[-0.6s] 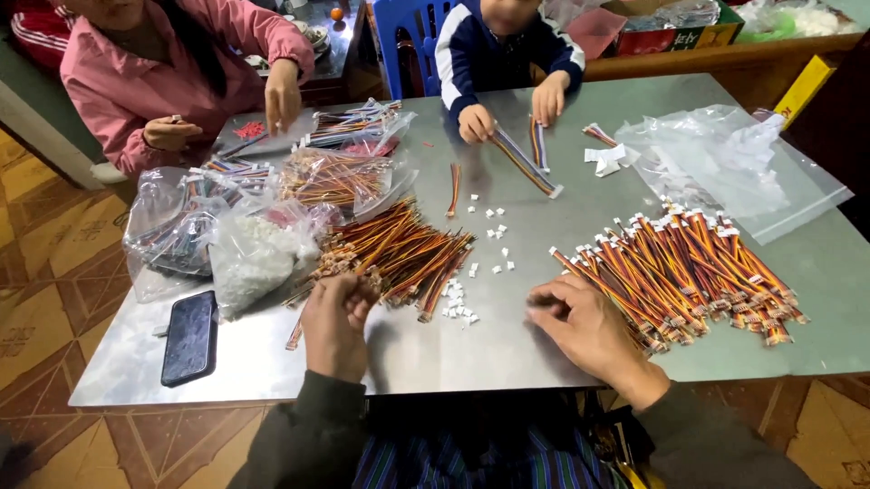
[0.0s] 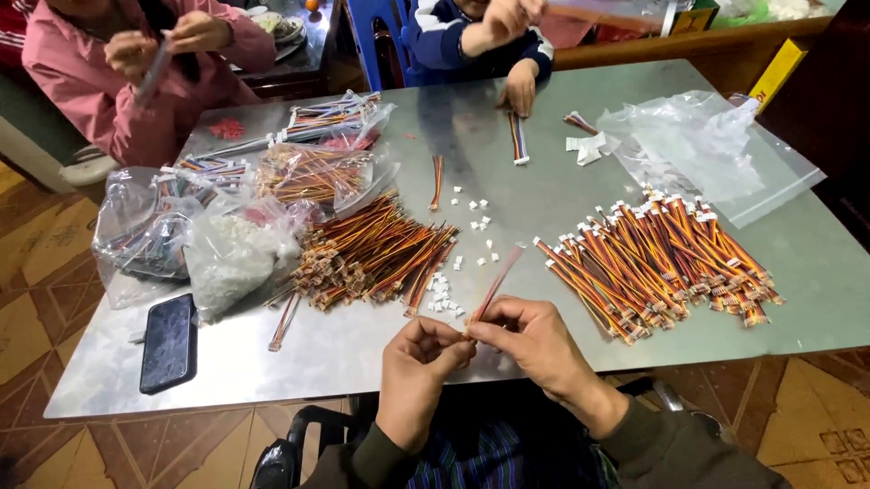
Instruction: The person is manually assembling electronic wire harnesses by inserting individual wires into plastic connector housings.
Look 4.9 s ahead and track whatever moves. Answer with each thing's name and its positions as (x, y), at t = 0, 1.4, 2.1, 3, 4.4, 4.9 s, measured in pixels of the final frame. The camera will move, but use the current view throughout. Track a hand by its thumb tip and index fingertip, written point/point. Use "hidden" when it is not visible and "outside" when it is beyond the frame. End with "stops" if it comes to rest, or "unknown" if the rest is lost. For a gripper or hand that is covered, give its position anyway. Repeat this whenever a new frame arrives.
red, orange and yellow ribbon wire: (493, 288) (490, 371) (505, 410) (494, 318) (470, 348) (473, 351)
left hand: (472, 345)/(455, 342) (474, 372)/(470, 355) (480, 351)/(470, 359) (452, 303)/(452, 294) (454, 335)/(463, 333) (457, 345)/(469, 336)
right hand: (470, 329)/(470, 331) (480, 333)/(491, 346) (472, 367)/(495, 381) (493, 323)/(493, 324) (475, 344)/(475, 360) (483, 348)/(481, 368)

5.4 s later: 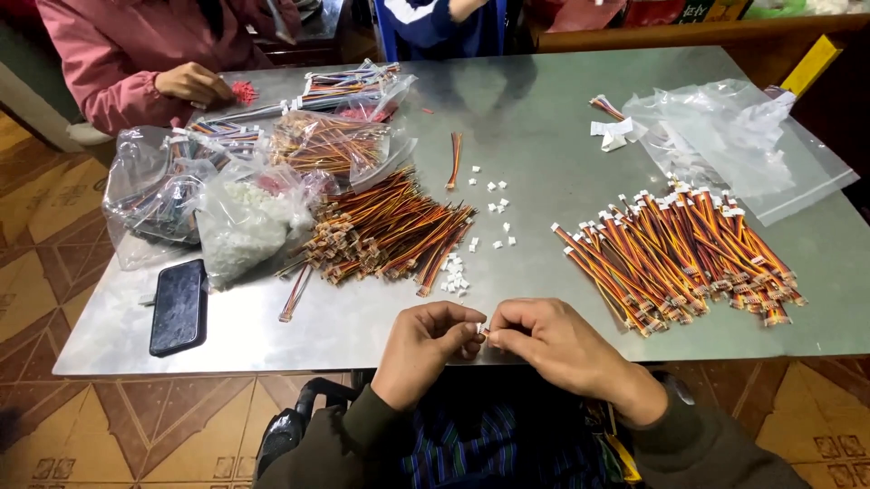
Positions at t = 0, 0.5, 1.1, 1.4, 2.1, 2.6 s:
red, orange and yellow ribbon wire: (488, 334) (489, 332) (487, 329) (485, 324) (579, 258) (581, 248)
small white connector housing: (481, 329) (482, 326) (480, 325) (479, 317) (551, 230) (557, 230)
left hand: (475, 325)/(484, 321) (475, 323)/(484, 321) (473, 321)/(482, 319) (475, 316)/(482, 318) (432, 300)/(418, 293) (406, 276)/(410, 282)
right hand: (493, 335)/(497, 352) (489, 333)/(493, 347) (485, 326)/(487, 337) (482, 321)/(484, 334) (558, 273)/(557, 250) (555, 282)/(560, 265)

